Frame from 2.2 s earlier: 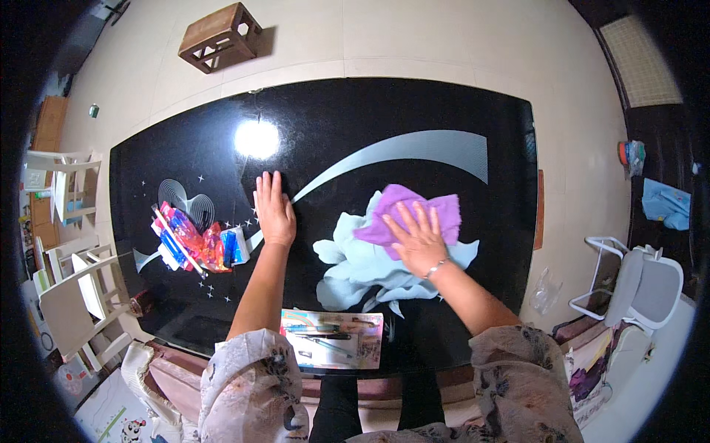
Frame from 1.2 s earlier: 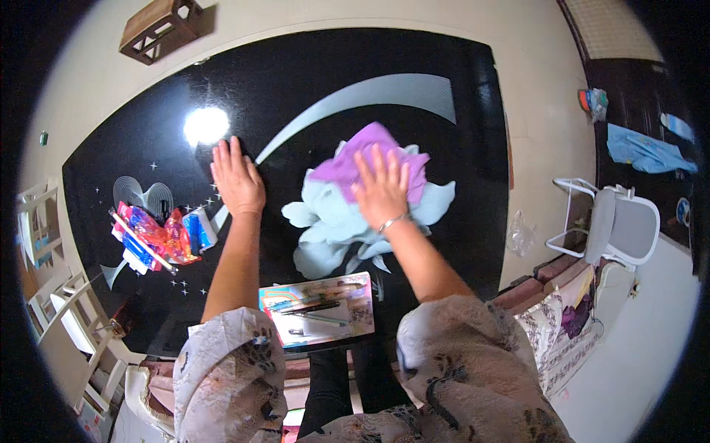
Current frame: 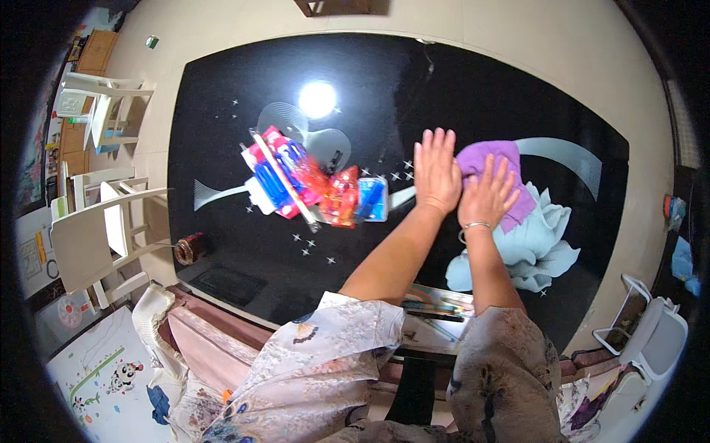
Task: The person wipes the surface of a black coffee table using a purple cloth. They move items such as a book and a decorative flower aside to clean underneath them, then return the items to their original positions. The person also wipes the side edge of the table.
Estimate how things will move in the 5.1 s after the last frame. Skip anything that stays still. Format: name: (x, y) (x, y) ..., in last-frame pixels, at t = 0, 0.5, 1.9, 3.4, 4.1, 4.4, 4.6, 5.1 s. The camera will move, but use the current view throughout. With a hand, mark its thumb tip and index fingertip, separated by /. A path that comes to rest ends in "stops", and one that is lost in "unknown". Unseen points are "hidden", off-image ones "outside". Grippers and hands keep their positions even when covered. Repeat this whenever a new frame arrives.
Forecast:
purple cloth: (496, 177) (492, 180) (346, 257) (346, 256) (264, 233) stops
red-orange plastic bag: (336, 195) (336, 195) (336, 195) (332, 182) (530, 251) (539, 259) stops
thin black pen: (336, 161) (336, 161) (336, 161) (336, 161) (336, 161) (336, 161) (348, 179) (537, 198)
left hand: (454, 161)/(449, 132) (241, 197)/(230, 178) (295, 250)/(291, 230) (334, 266)/(338, 253) (285, 243)/(264, 221) stops
right hand: (472, 178)/(491, 156) (481, 181)/(496, 159) (384, 233)/(405, 221) (341, 198)/(353, 175) (517, 255)/(537, 251) (369, 183)/(364, 168) (371, 178)/(371, 175) (538, 209)/(548, 207)

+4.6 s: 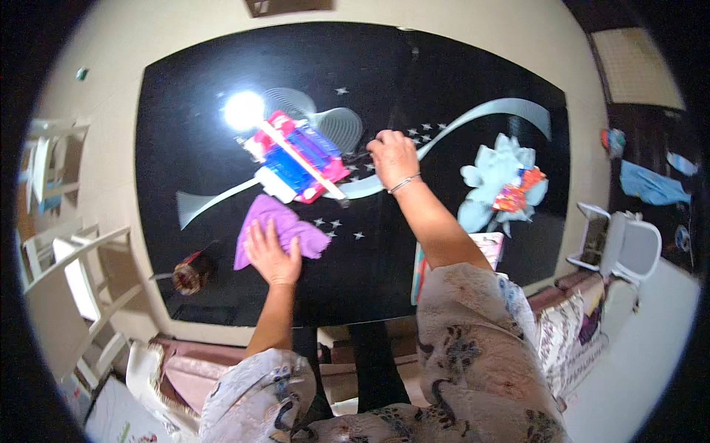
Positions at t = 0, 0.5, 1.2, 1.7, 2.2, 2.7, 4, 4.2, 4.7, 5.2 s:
purple cloth: (277, 230) (278, 230) (285, 226) (282, 232) (280, 231) (279, 230) (415, 90) (419, 45) (358, 34) (374, 70)
pink and blue pen packs with long stick: (297, 157) (297, 157) (306, 154) (424, 167) (495, 178) stops
thin black pen: (361, 154) (509, 146) hidden hidden hidden hidden hidden hidden hidden hidden
left hand: (295, 237)/(269, 219) (297, 237)/(271, 218) (304, 235)/(279, 216) (292, 235)/(270, 217) (290, 234)/(267, 217) (291, 236)/(266, 217) (425, 108)/(423, 80) (435, 54)/(427, 32) (368, 42)/(360, 20) (383, 89)/(380, 61)
right hand: (376, 151)/(375, 149) (510, 156)/(516, 153) (331, 180)/(346, 172) (436, 198)/(443, 199) (492, 206)/(501, 210) (439, 186)/(448, 163) (437, 172)/(452, 151) stops

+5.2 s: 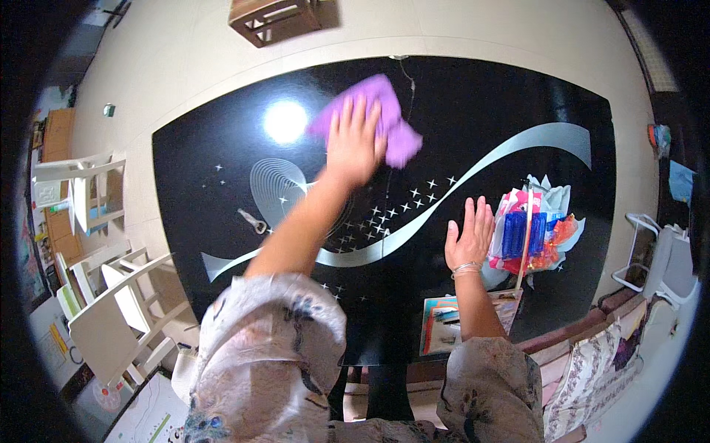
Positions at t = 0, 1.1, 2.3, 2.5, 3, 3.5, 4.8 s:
purple cloth: (368, 120) (363, 215) (242, 246) stops
metal bottle opener: (253, 221) (253, 221) (253, 221) (253, 221) (246, 212) (283, 225) hidden
left hand: (384, 137)/(377, 104) (384, 227)/(378, 194) (256, 247)/(233, 232) (252, 243)/(229, 229) (254, 246)/(231, 232) (251, 241)/(230, 228) (248, 242)/(227, 229)

